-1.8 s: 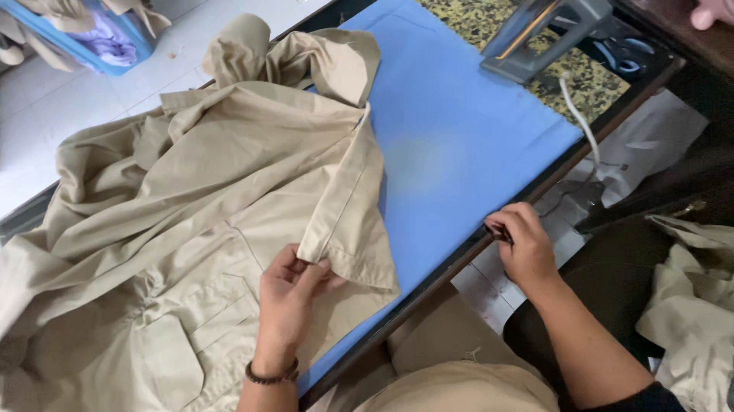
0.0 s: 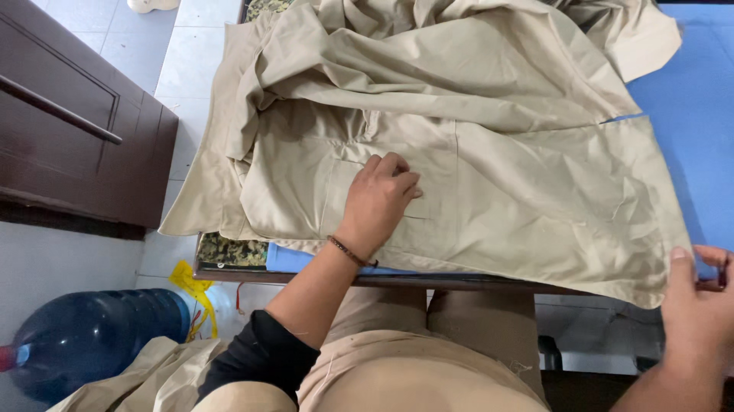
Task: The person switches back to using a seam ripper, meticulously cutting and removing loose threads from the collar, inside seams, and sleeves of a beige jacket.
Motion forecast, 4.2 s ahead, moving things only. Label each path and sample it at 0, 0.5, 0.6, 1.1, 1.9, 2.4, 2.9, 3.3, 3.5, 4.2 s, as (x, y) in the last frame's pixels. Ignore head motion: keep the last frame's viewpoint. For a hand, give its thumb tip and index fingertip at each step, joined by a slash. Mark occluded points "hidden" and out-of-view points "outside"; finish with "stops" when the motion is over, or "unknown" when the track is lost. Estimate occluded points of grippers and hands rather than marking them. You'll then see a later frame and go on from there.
small black thread snips: hidden hidden hidden (558, 251) (460, 264) (448, 257) (444, 248) (366, 187) (385, 179) (394, 163)
left hand: (411, 186)/(408, 189) (364, 261)/(339, 280) (340, 311)/(311, 324) (329, 288)/(322, 288) (351, 260)/(354, 257) (359, 225)/(347, 212) (332, 201)/(332, 199) (331, 200)/(330, 199) (330, 200)/(328, 199) (349, 192)/(338, 182)

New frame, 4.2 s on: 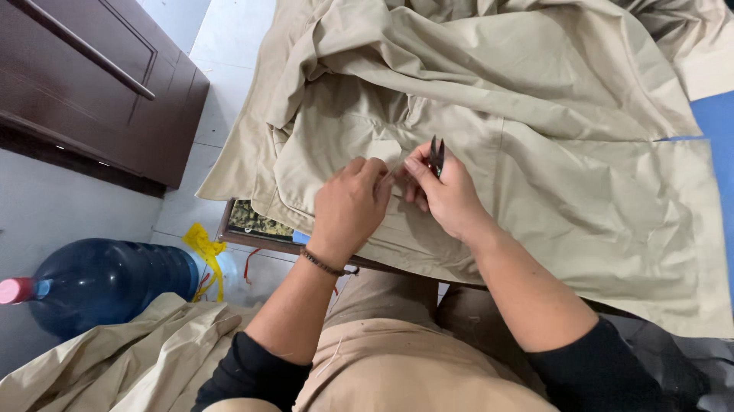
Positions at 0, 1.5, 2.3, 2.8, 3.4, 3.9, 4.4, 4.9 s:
beige jacket: (482, 143) (471, 134) (464, 136) (466, 132) stops
small black thread snips: (437, 158) (405, 109) (374, 174) (379, 167) (371, 167) (410, 135) (388, 164) (373, 169)
left hand: (386, 181)/(377, 170) (362, 177)/(357, 177) (353, 165)/(350, 170) (356, 155)/(352, 161) (357, 157)/(352, 163) (375, 166)/(368, 166) (356, 158)/(354, 163) (350, 156)/(348, 160)
right hand: (409, 160)/(408, 171) (380, 122)/(381, 128) (373, 180)/(380, 168) (375, 170)/(382, 162) (371, 169)/(380, 164) (398, 136)/(409, 135) (378, 170)/(386, 161) (373, 168)/(380, 165)

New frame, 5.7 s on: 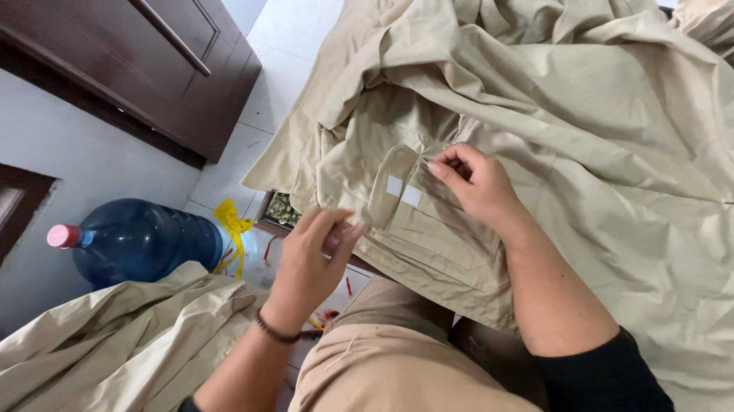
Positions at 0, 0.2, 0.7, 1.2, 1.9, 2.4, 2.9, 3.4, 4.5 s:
beige jacket: (516, 160) (518, 164) (512, 164) (512, 164) (512, 164) (516, 161) (532, 179) (529, 175) (514, 188)
small black thread snips: (445, 164) (464, 158) (443, 171) (446, 170) (457, 162) (459, 163) (492, 157) (674, 276) (682, 321)
left hand: (364, 236)/(359, 226) (416, 251)/(411, 208) (398, 243)/(401, 233) (341, 172)/(346, 173) (324, 186)/(325, 183) (375, 163)/(389, 151) (340, 105)/(333, 82) (319, 114)/(331, 110) (415, 181)/(410, 177)
right hand: (433, 165)/(436, 165) (435, 159)/(443, 143) (426, 183)/(429, 157) (429, 178)/(432, 160) (436, 166)/(434, 152) (439, 172)/(438, 156) (475, 149)/(478, 136) (652, 278)/(650, 271) (662, 317)/(684, 313)

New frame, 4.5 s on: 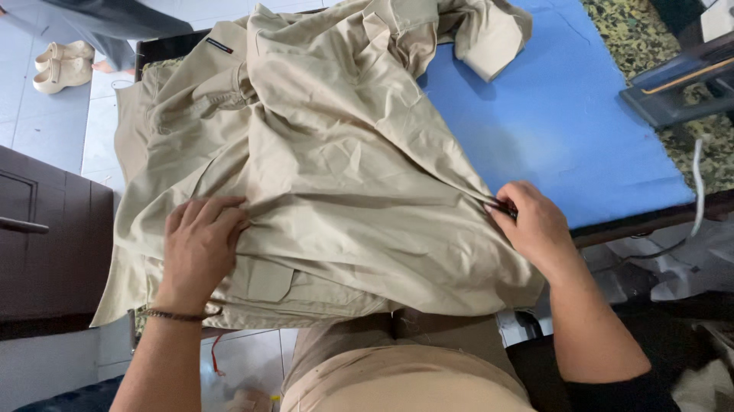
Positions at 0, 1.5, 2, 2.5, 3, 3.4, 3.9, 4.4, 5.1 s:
beige jacket: (327, 183) (308, 188) (310, 225) (321, 217) (340, 228) (365, 257) (374, 262) (383, 264) (331, 272)
small black thread snips: (502, 207) (549, 214) (503, 302) (518, 187) (541, 200) (558, 209) hidden hidden (261, 168)
left hand: (247, 222)/(242, 221) (290, 298)/(295, 291) (278, 378)/(278, 357) (246, 250)/(231, 222) (223, 252)/(217, 267) (226, 355)/(199, 381) (232, 279)/(204, 243) (239, 290)/(209, 254) (189, 201)/(189, 196)
right hand: (490, 212)/(502, 201) (522, 204)/(527, 198) (478, 312)/(472, 310) (506, 183)/(510, 145) (637, 211)/(630, 196) (557, 202)/(551, 181) (552, 191)/(547, 165) (555, 191)/(547, 171) (241, 186)/(244, 188)

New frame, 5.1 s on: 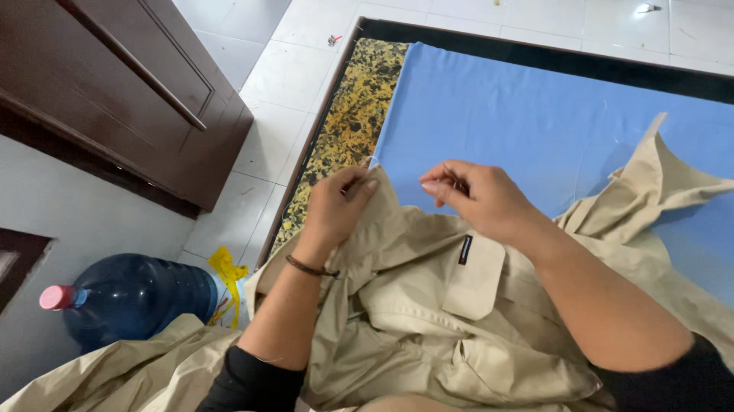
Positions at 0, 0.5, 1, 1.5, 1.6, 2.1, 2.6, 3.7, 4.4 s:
beige jacket: (470, 309) (467, 279) (472, 295) (469, 296) (469, 298) (470, 299) stops
small black thread snips: (453, 184) (454, 164) (457, 158) (430, 176) (430, 176) (429, 177) (449, 164) (443, 177) (429, 168)
left hand: (374, 182)/(371, 176) (419, 186)/(415, 186) (418, 186)/(416, 191) (415, 182)/(415, 188) (414, 181)/(416, 187) (411, 180)/(415, 186) (413, 185)/(413, 188) (416, 185)/(418, 189) (391, 168)/(395, 177)
right hand: (429, 192)/(425, 194) (422, 170)/(425, 171) (437, 154)/(433, 162) (428, 174)/(418, 172) (429, 173)/(418, 172) (426, 175)/(416, 173) (433, 163)/(429, 164) (431, 170)/(432, 179) (428, 164)/(432, 164)

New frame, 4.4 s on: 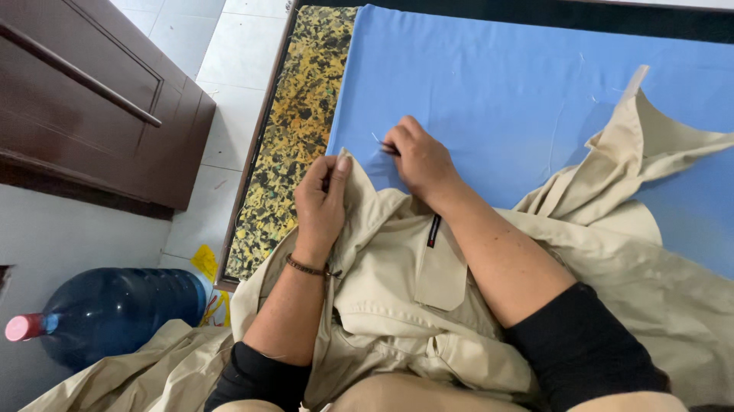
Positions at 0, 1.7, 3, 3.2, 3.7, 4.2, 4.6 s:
beige jacket: (447, 292) (483, 303) (516, 312) (504, 312) (512, 317) (515, 312) (509, 311)
small black thread snips: (390, 150) outside outside (627, 409) outside outside hidden
left hand: (341, 159)/(348, 168) (345, 215)/(336, 185) (434, 313)/(450, 256) (435, 313)/(452, 258) (434, 313)/(451, 259) (433, 313)/(450, 257) (416, 275)/(425, 235)
right hand: (388, 145)/(393, 145) outside outside (600, 391)/(615, 394) outside outside outside

